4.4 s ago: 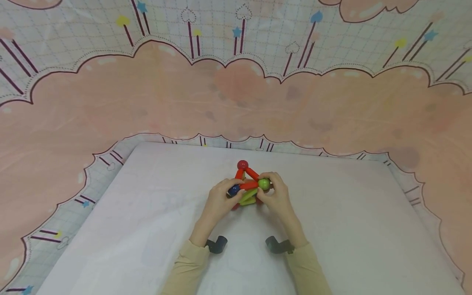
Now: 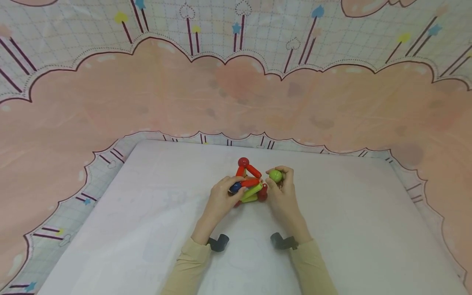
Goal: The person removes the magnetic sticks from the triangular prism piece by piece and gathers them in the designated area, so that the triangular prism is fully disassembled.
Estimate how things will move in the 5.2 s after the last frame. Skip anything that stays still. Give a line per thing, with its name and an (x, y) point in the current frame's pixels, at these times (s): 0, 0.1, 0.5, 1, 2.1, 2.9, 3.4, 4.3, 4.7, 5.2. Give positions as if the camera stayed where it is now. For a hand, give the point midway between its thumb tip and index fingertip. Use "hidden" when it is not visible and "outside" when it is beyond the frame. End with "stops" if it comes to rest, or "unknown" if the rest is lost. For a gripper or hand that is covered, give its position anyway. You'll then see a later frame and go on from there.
green magnetic ball: (275, 176) (277, 174) (286, 165) (288, 160) (285, 167) stops
right hand: (266, 173) (268, 172) (278, 163) (280, 159) (279, 166) (287, 163) (277, 161) (242, 185) (237, 186) (236, 186)

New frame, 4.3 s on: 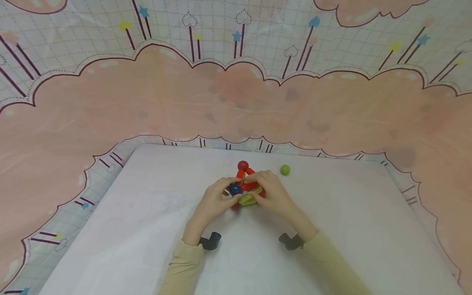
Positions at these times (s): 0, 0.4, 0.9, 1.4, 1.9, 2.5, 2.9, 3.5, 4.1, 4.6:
red magnetic stick: (250, 187) (247, 188) (247, 188) (247, 188) (246, 187) (259, 185) (276, 184) (290, 181) stops
right hand: (242, 187) (237, 189) (236, 189) (236, 189) (239, 187) (250, 185) (265, 184) (281, 179) stops

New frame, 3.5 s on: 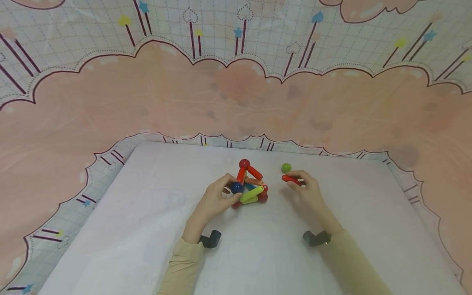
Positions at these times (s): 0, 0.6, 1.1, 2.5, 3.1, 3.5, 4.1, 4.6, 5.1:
right hand: (282, 178) (280, 179) (279, 180) (282, 169) (266, 159) (252, 162) (244, 168) stops

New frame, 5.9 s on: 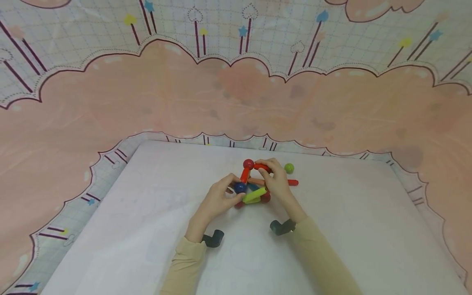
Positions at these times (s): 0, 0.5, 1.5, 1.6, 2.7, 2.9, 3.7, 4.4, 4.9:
magnetic stick and ball structure: (251, 188) (251, 187) (250, 187) (250, 187) (247, 186) (245, 186) (239, 185) (235, 187) (235, 188)
red magnetic stick: (263, 167) (267, 169) (297, 183) (298, 185) (293, 188) stops
left hand: (238, 190) (239, 190) (238, 190) (238, 190) (231, 187) (227, 186) (217, 183) (208, 191) (207, 194)
right hand: (252, 166) (259, 168) (295, 182) (296, 184) (293, 188) (294, 188) (256, 195) stops

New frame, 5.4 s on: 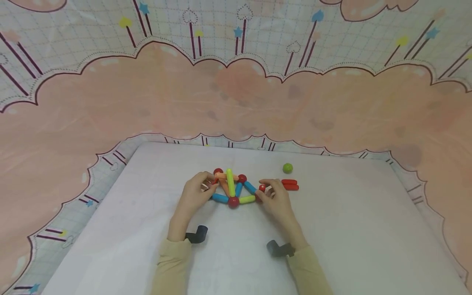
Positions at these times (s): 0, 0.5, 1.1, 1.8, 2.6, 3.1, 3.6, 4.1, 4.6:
red magnetic stick: (262, 189) (270, 188) (274, 193) (274, 195) (291, 197) (291, 194) (291, 192) (289, 192) hidden
left hand: (213, 183) (256, 196) (258, 195) (258, 195) (258, 196) (258, 196) (256, 196) (247, 191) (223, 197)
right hand: (253, 187) (262, 189) (262, 194) (263, 195) (284, 195) (289, 192) (291, 191) (291, 191) (272, 184)

